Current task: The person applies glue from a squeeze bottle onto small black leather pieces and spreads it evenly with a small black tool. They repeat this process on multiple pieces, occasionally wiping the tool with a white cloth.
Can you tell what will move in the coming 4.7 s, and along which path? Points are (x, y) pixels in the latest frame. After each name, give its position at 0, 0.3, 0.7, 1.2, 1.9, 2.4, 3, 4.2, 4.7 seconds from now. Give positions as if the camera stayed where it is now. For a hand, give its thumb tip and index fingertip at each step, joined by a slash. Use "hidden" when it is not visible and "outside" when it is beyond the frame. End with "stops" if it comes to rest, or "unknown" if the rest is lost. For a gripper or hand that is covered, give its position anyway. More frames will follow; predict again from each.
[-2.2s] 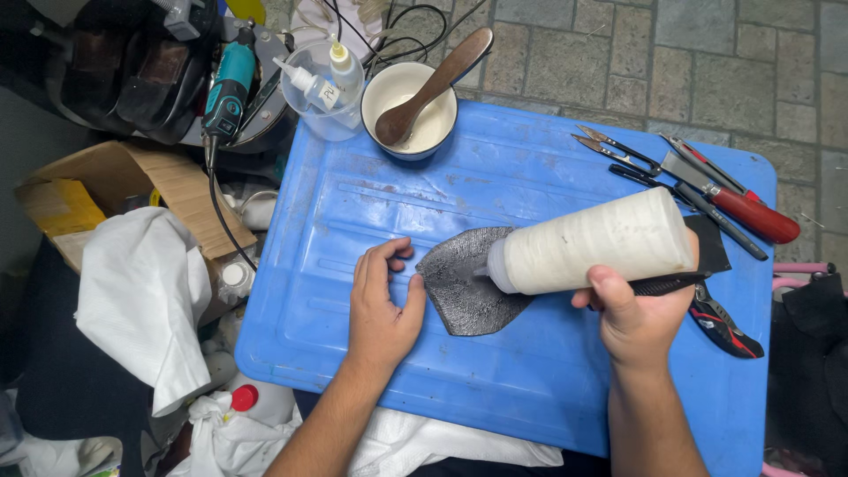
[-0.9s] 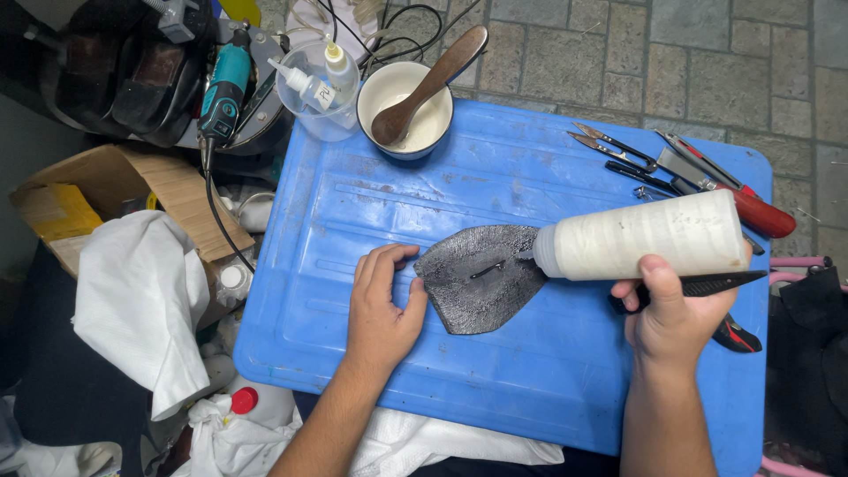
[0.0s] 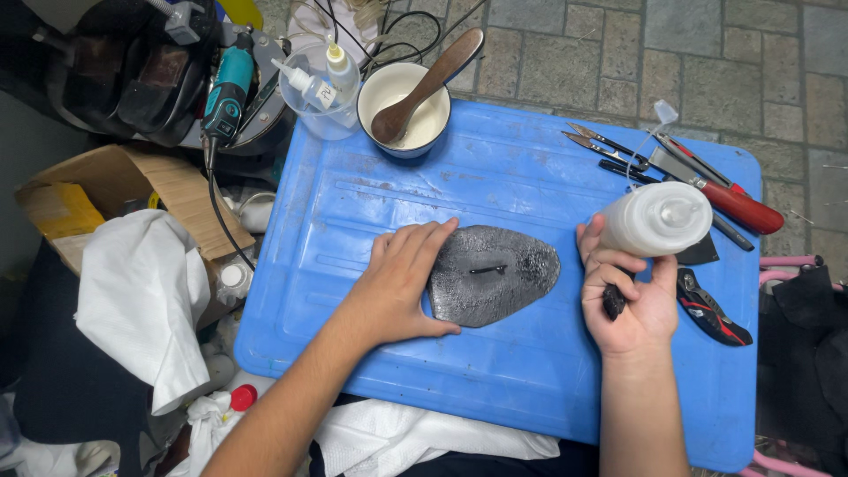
white glue squeeze bottle: (649, 223) (667, 210) stops
small black glue brush: (615, 297) (617, 291) (591, 331) (543, 305) (519, 308) (535, 281) (522, 290) (496, 305) (518, 324)
left hand: (454, 337)/(452, 219) (456, 340)/(464, 225) (461, 290)/(459, 221) (458, 298)/(461, 227) (457, 299)/(456, 230) (458, 298)/(457, 229) (458, 297)/(455, 228) (448, 294)/(457, 232) (448, 295)/(457, 233)
right hand: (668, 232)/(586, 222) (670, 226)/(582, 217) (603, 302)/(583, 299) (539, 319)/(534, 291) (530, 315)/(514, 293) (535, 295)/(533, 275) (520, 296)/(517, 277) (487, 317)/(483, 298) (509, 336)/(502, 320)

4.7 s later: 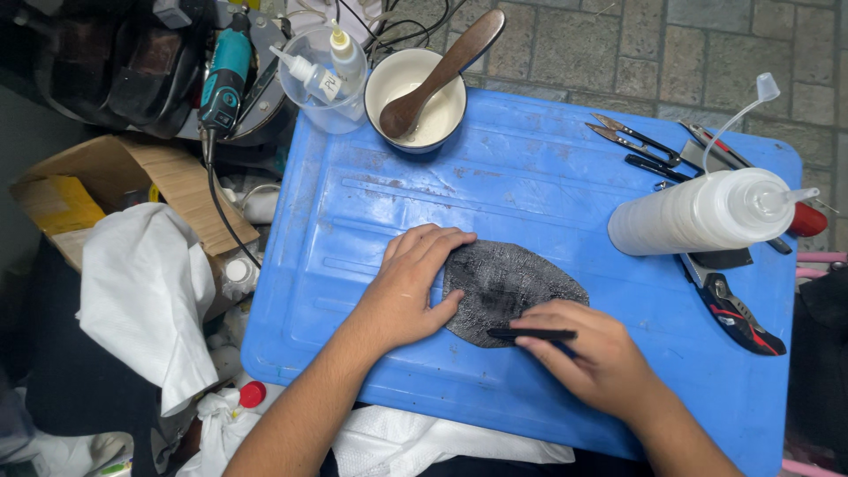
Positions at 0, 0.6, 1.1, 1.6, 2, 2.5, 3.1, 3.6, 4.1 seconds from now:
small black glue brush: (533, 334) (550, 296) (586, 368) (553, 332) (509, 299) (532, 339) (641, 344) (691, 433) outside
oval black leather piece: (510, 291) (504, 293) (508, 296) (507, 296) (504, 294) (507, 294) (503, 300) (569, 356) (804, 460)
left hand: (459, 298)/(470, 236) (458, 299)/(469, 237) (457, 299)/(468, 236) (459, 300)/(469, 238) (457, 300)/(464, 238) (457, 301)/(462, 238) (449, 279)/(431, 247) (535, 355)/(520, 285) (677, 414)/(667, 365)
right hand: (522, 345)/(515, 329) (543, 306)/(538, 292) (569, 370)/(568, 344) (561, 340)/(554, 310) (511, 309)/(502, 286) (522, 348)/(524, 325) (606, 346)/(606, 311) (666, 403)/(631, 359) outside

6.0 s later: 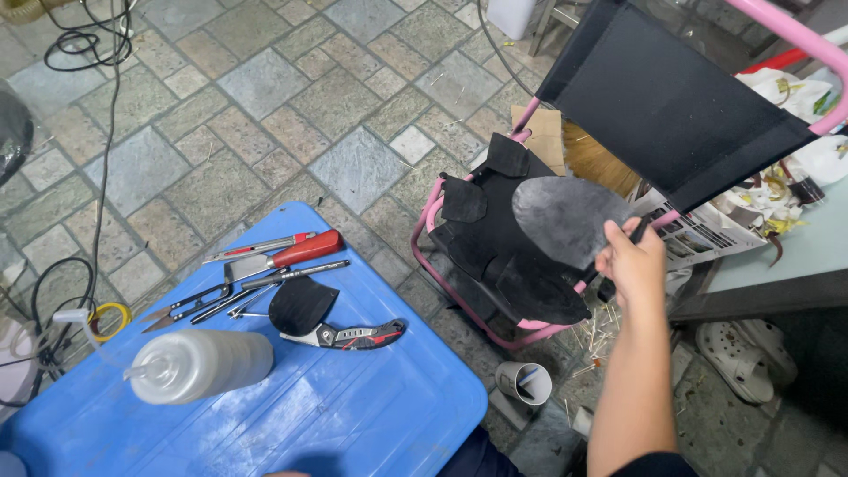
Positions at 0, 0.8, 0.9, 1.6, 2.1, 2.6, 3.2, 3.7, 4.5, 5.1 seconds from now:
white glue squeeze bottle: (201, 364) (201, 364) (201, 364) (148, 407) outside outside outside outside outside outside
small black glue brush: (623, 258) outside outside (207, 449) (104, 474) outside (100, 476) (131, 471) outside outside
black leather piece with a straight end: (570, 220) outside outside outside outside stops
left hand: (311, 457)/(316, 454) outside outside outside outside outside outside outside outside outside
right hand: (607, 222)/(618, 236) outside/(236, 447) (229, 427)/(187, 448) (180, 367)/(158, 377) outside/(65, 440) outside/(46, 451) outside/(54, 431) outside/(86, 431) outside/(164, 460) outside

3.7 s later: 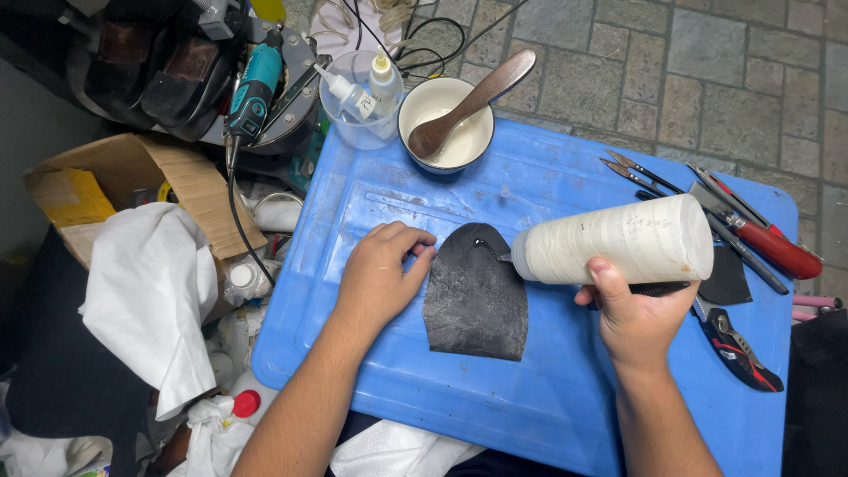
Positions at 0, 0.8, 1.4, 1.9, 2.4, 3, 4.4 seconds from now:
white glue squeeze bottle: (612, 242) (622, 304) (591, 320) (613, 286) (616, 260) (670, 194) (670, 194)
small black glue brush: (649, 289) (663, 351) (633, 363) (605, 342) (595, 329) (589, 320) (522, 237)
black leather piece with a straight end: (476, 294) (476, 294) (476, 294) (476, 294) (481, 300) (488, 305) (479, 316)
left hand: (430, 254)/(429, 242) (429, 251)/(428, 244) (428, 242)/(424, 242) (434, 250)/(433, 234) (466, 269)/(450, 237) (468, 281)/(462, 240) (463, 292)/(456, 261)
right hand: (598, 258)/(633, 230) (608, 320)/(629, 294) (579, 341)/(603, 298) (645, 291)/(616, 279) (669, 254)/(620, 243) (626, 269)/(590, 257) (524, 232)/(531, 225)

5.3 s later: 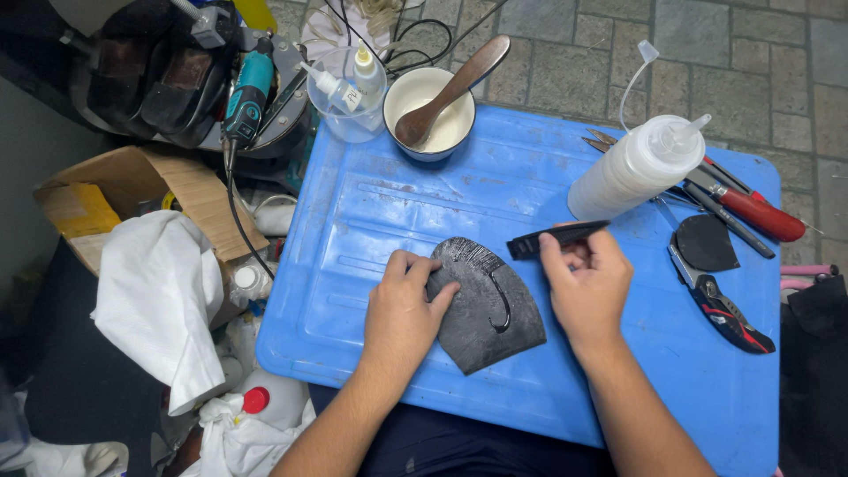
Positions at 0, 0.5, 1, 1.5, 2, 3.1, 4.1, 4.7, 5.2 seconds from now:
small black glue brush: (556, 237) (544, 252) (544, 271) (587, 252) (592, 253) (602, 247) (600, 264) (600, 305) (657, 306)
black leather piece with a straight end: (485, 306) (487, 307) (488, 309) (494, 308) (500, 307) (514, 315) (520, 321) stops
left hand: (457, 288)/(438, 266) (458, 298)/(425, 243) (461, 310)/(435, 252) (467, 324)/(427, 280) (474, 329)/(448, 257) (494, 350)/(457, 295) (515, 357)/(462, 324) stops
right hand: (539, 243)/(548, 238) (538, 255)/(548, 245) (544, 268)/(555, 254) (566, 254)/(580, 241) (575, 258)/(588, 245) (591, 250)/(605, 238) (587, 268)/(601, 247) (589, 299)/(605, 284) (630, 303)/(652, 288)

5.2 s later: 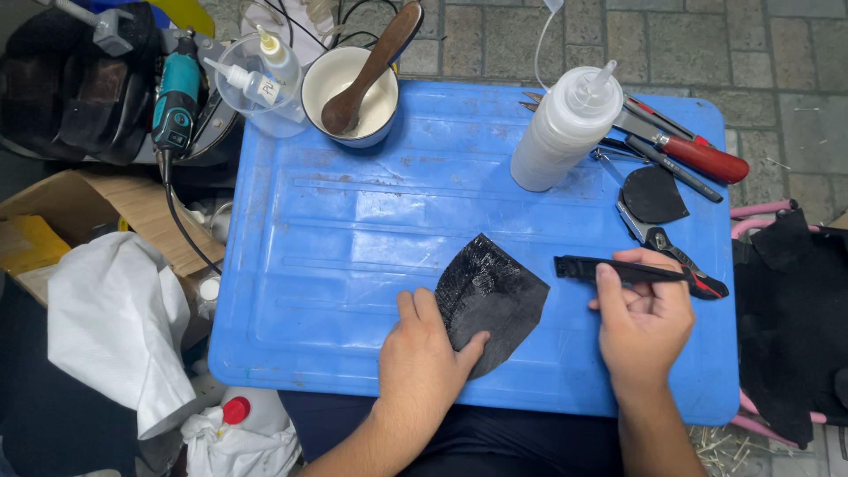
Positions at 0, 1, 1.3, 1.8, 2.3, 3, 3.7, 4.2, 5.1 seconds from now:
small black glue brush: (619, 270) (541, 293) (546, 286) (515, 311) (504, 277) (480, 290) (491, 283) (464, 300) (540, 309)
black leather piece with a straight end: (489, 303) (491, 294) (494, 298) (489, 296) (473, 292) (479, 301) (475, 302) (479, 300) (485, 304)
left hand: (484, 339)/(430, 306) (472, 321)/(434, 263) (472, 321)/(433, 259) (467, 311)/(428, 241) (455, 288)/(418, 217) (459, 309)/(393, 254) (457, 308)/(397, 245) (457, 307)/(402, 242) (458, 299)/(427, 228)
right hand: (593, 270)/(613, 252) (525, 296)/(527, 277) (527, 290)/(526, 271) (510, 304)/(508, 288) (501, 286)/(504, 269) (492, 304)/(485, 284) (484, 286)/(483, 268) (469, 307)/(465, 287) (548, 322)/(538, 298)

